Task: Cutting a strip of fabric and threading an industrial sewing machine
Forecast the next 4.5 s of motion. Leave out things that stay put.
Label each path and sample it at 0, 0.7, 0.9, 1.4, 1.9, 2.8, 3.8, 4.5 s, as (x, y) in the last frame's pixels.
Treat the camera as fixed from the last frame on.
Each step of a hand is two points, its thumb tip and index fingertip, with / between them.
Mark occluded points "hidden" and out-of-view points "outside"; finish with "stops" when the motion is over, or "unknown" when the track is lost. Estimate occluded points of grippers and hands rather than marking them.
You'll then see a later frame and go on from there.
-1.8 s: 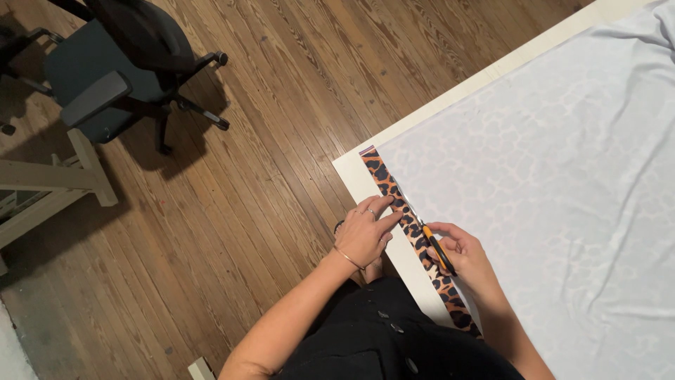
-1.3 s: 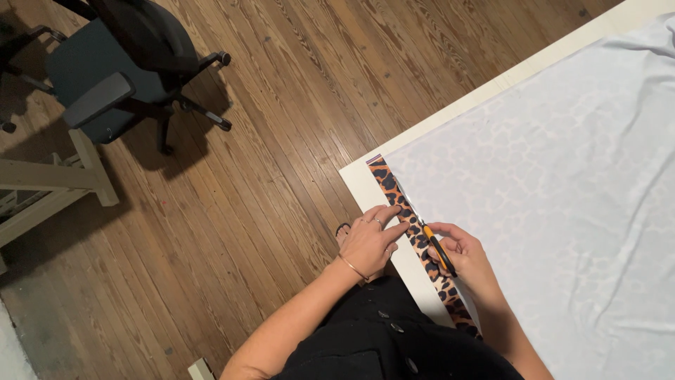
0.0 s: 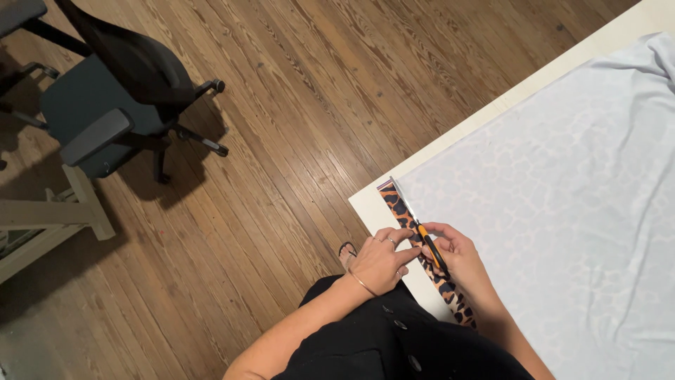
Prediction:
orange-handled scissors: (421, 229) (516, 223) (517, 227) (517, 227) (517, 227) hidden hidden hidden
leopard-print fabric strip: (432, 268) (446, 285) (440, 271) (321, 179) (260, 175) outside outside outside
left hand: (405, 272)/(419, 252) (394, 196)/(389, 189) (399, 192)/(396, 172) (243, 73)/(239, 62) (243, 147)/(249, 138) outside outside outside
right hand: (422, 248)/(424, 229) (515, 248)/(519, 237) (427, 242)/(439, 197) (336, 222)/(329, 212) (237, 148)/(234, 137) outside outside outside

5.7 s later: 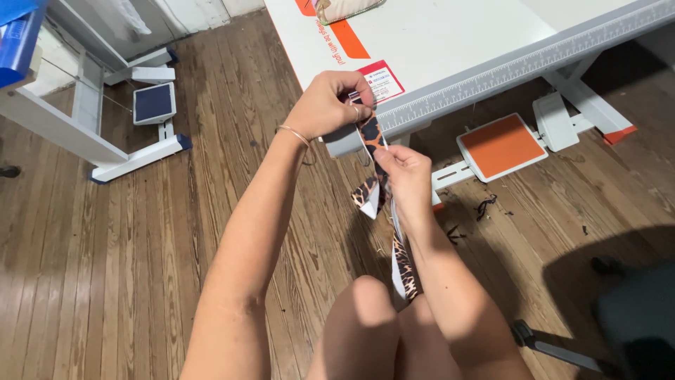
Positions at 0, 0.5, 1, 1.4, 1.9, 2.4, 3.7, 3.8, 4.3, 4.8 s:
leopard-print fabric strip: (386, 201) (387, 198) (396, 199) (360, 186) (164, 179) outside outside outside outside outside
left hand: (370, 113)/(375, 103) (366, 116)/(370, 105) (356, 107)/(363, 106) outside outside outside outside outside outside outside
right hand: (377, 150)/(375, 152) (373, 150)/(372, 153) (375, 150)/(371, 160) (371, 233)/(376, 220) (251, 198)/(252, 204) outside outside outside outside outside

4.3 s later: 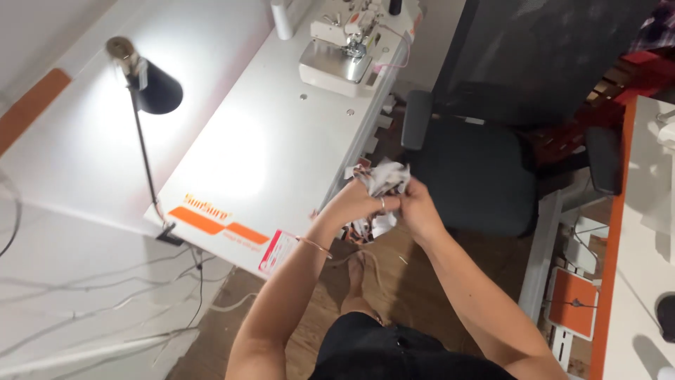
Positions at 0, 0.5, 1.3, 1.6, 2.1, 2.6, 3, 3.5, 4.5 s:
leopard-print fabric strip: (380, 195) (312, 124) (282, 153) stops
black mesh-back office chair: (490, 148) (490, 148) (485, 120) (483, 107) (470, 27) (470, 27) (470, 27) hidden hidden
slim black thread cone with grey core: (395, 6) (395, 6) (395, 6) (395, 6) (395, 6) (395, 6) (396, 7) (393, 15) (425, 1)
left hand: (424, 204)/(389, 188) (312, 99)/(314, 97) (321, 94)/(317, 94) (348, 70)/(347, 70) (341, 68)/(342, 69) (349, 48)/(351, 49) outside (366, 12)/(369, 13) outside/(425, 3)
right hand: (390, 185)/(382, 179) (398, 121)/(393, 116) (411, 109)/(401, 97) (416, 87)/(412, 74) (373, 23)/(373, 17) (398, 2)/outside outside outside outside

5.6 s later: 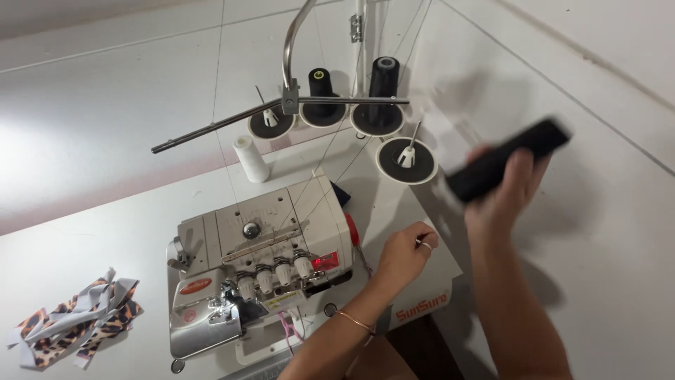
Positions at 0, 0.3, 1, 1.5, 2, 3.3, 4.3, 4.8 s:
slim black thread cone with grey core: (506, 160) (425, 121) (418, 143) stops
left hand: (430, 239)/(433, 242) (411, 235)/(412, 230) (405, 240)/(412, 234) (571, 134)/(598, 96) (614, 40)/(645, 35) (513, 58)/(521, 70) (452, 139)/(454, 122) (443, 193)/(437, 163)
right hand: (523, 154)/(542, 132) (411, 116)/(443, 103) (410, 52)/(403, 71) (558, 138)/(558, 159) (612, 77)/(605, 86) (480, 232)/(469, 229) (486, 195)/(484, 198) (463, 227)/(464, 227)

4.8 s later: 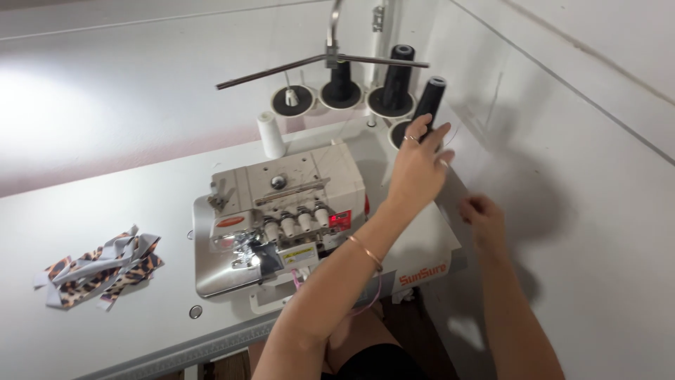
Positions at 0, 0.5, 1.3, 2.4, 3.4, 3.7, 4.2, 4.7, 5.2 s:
left hand: (448, 153)/(445, 126) (353, 309)/(367, 290) outside unknown
right hand: (462, 201)/(463, 201) (506, 263)/(509, 271) outside unknown

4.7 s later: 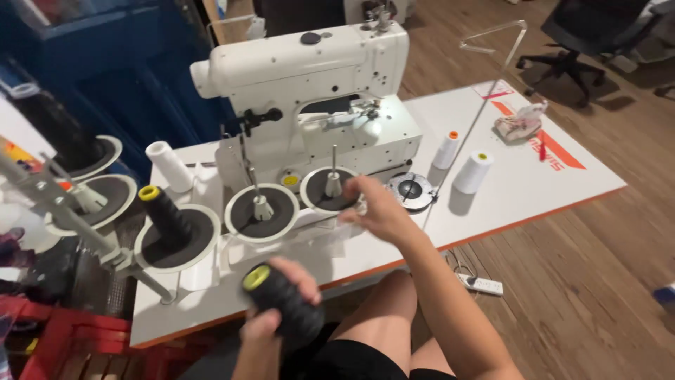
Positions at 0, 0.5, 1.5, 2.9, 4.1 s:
thick black thread cone with yellow core: (283, 303) (489, 290) outside hidden hidden
left hand: (276, 317)/(295, 281) (477, 263)/(512, 277) outside unknown
right hand: (339, 219)/(347, 194) (552, 309)/(546, 288) outside unknown

